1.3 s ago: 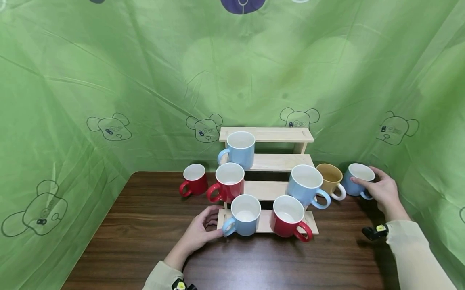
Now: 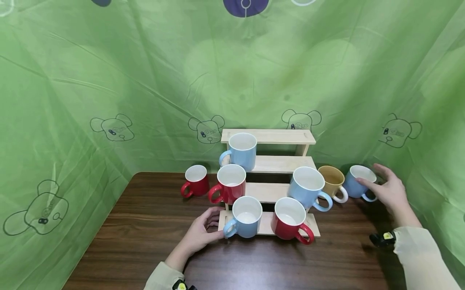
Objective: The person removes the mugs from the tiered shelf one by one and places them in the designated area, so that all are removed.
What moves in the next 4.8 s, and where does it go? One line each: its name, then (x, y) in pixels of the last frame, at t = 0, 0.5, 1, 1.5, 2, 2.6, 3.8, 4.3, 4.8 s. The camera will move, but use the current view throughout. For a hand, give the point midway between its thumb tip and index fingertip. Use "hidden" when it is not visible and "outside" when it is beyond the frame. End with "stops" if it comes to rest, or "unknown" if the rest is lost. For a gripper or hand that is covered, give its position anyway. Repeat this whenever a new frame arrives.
right hand: (370, 171) (365, 173) (349, 192) (335, 203) (324, 211) (315, 221) (312, 226) stops

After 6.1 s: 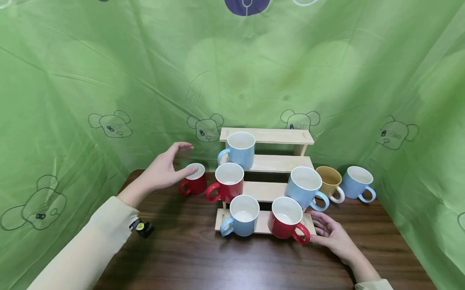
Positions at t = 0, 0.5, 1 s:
left hand: (192, 157) (211, 139) (226, 137)

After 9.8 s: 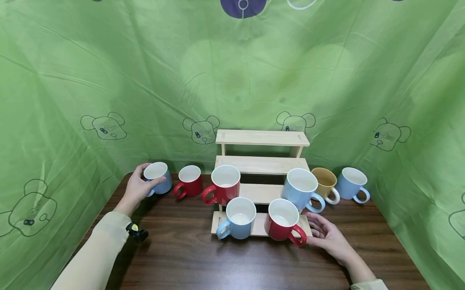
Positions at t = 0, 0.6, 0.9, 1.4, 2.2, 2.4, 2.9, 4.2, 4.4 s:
left hand: (154, 172) (154, 173) (154, 173) (154, 174) (155, 156) (160, 153) (167, 154) (215, 175) (217, 176)

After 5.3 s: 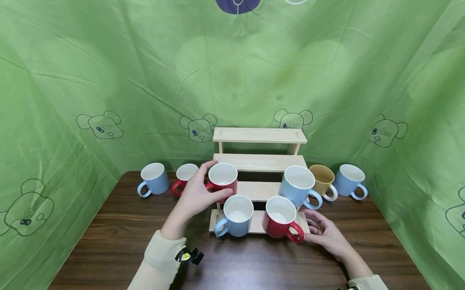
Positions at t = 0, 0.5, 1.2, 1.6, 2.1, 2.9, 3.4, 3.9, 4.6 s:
red mug: (223, 182) (224, 182) (224, 182) (221, 182) (214, 181) (206, 179) (199, 176) (193, 177) (180, 183)
left hand: (222, 176) (222, 176) (223, 176) (221, 175) (214, 175) (205, 172) (199, 170) (192, 170) (180, 178)

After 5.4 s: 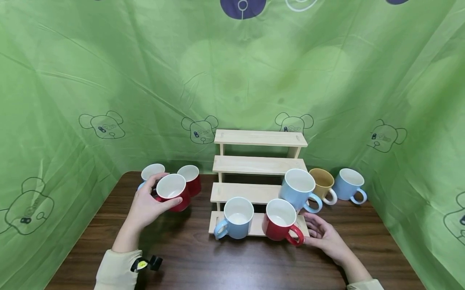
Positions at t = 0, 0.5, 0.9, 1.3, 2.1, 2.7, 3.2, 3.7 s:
red mug: (174, 193) (180, 199) (179, 202) (179, 204) stops
left hand: (172, 188) (179, 195) (179, 198) (179, 201) (178, 203) (177, 201) (176, 189) (190, 191)

